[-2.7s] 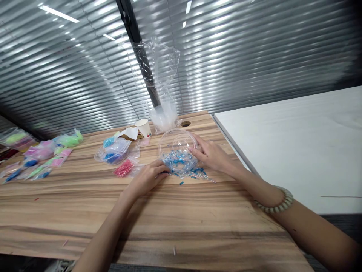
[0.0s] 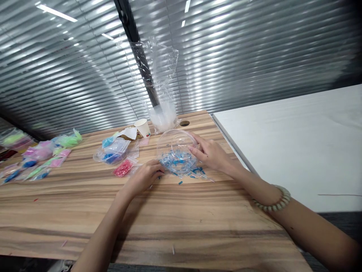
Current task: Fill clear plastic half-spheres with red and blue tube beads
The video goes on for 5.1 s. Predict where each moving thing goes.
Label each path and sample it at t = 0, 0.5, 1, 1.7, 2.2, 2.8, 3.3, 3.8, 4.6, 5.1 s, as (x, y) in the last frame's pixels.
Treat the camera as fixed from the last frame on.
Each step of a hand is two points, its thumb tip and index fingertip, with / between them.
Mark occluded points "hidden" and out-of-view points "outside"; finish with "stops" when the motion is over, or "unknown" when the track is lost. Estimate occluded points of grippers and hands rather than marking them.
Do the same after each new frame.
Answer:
clear plastic half-sphere: (177, 152) (181, 145) (182, 140) (182, 141) (181, 142) (176, 152) (181, 145) stops
left hand: (162, 171)/(165, 175) (151, 168)/(152, 171) (157, 169)/(161, 172) (155, 169)/(158, 172) (154, 166)/(157, 170) (163, 166)/(171, 166) (157, 170)/(159, 174) (157, 175)/(161, 180) (156, 170)/(160, 173) (156, 167)/(160, 170)
right hand: (189, 147)/(187, 133) (193, 141)/(192, 129) (196, 137)/(196, 131) (196, 137)/(195, 129) (195, 139)/(194, 129) (189, 146)/(186, 134) (194, 140)/(193, 129) stops

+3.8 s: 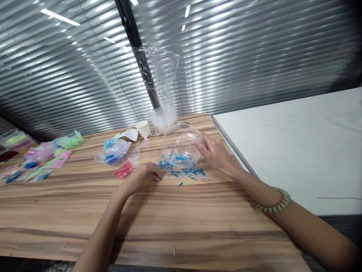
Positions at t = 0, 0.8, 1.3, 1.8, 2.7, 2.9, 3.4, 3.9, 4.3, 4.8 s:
clear plastic half-sphere: (182, 146) (182, 147) (181, 148) (180, 150) (183, 145) (183, 146) (183, 146) (180, 151) (178, 156) (179, 157)
left hand: (158, 176)/(161, 181) (157, 171)/(161, 174) (157, 168)/(161, 172) (159, 164)/(164, 164) (184, 189)/(182, 188) (185, 188)/(182, 183) (177, 179)/(179, 182) (169, 169)/(171, 172) stops
right hand: (195, 142)/(194, 132) (195, 142)/(193, 133) (194, 143)/(193, 133) (192, 145)/(191, 133) (196, 142)/(194, 131) (195, 142)/(194, 131) (195, 142)/(194, 132) (193, 146)/(190, 134) (191, 151)/(186, 137) (190, 153)/(186, 139)

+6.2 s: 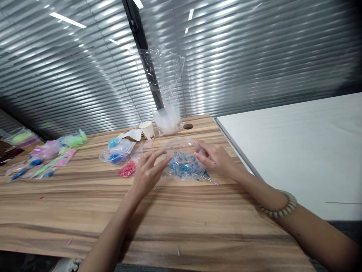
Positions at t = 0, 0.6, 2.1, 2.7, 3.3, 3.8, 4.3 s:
left hand: (164, 163)/(170, 159) (150, 167)/(154, 169) (152, 164)/(154, 168) (157, 158)/(151, 154) (154, 160)/(153, 157) (150, 164)/(154, 165) (165, 169)/(174, 166)

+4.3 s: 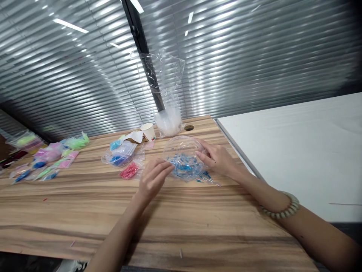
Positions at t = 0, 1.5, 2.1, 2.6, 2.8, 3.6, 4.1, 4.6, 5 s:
left hand: (166, 170)/(175, 168) (155, 169)/(159, 172) (157, 165)/(159, 167) (158, 165)/(160, 165) (156, 162)/(160, 163) (178, 171)/(179, 171) (157, 164)/(157, 167) (150, 172)/(155, 173) (149, 174)/(155, 175)

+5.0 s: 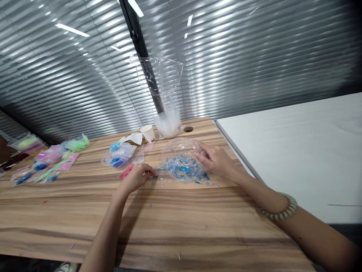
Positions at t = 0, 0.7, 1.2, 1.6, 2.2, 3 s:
left hand: (148, 175)/(155, 176) (157, 176)/(163, 176) (156, 176)/(162, 177) (157, 175)/(160, 177) (154, 166)/(157, 168) (166, 168)/(169, 169)

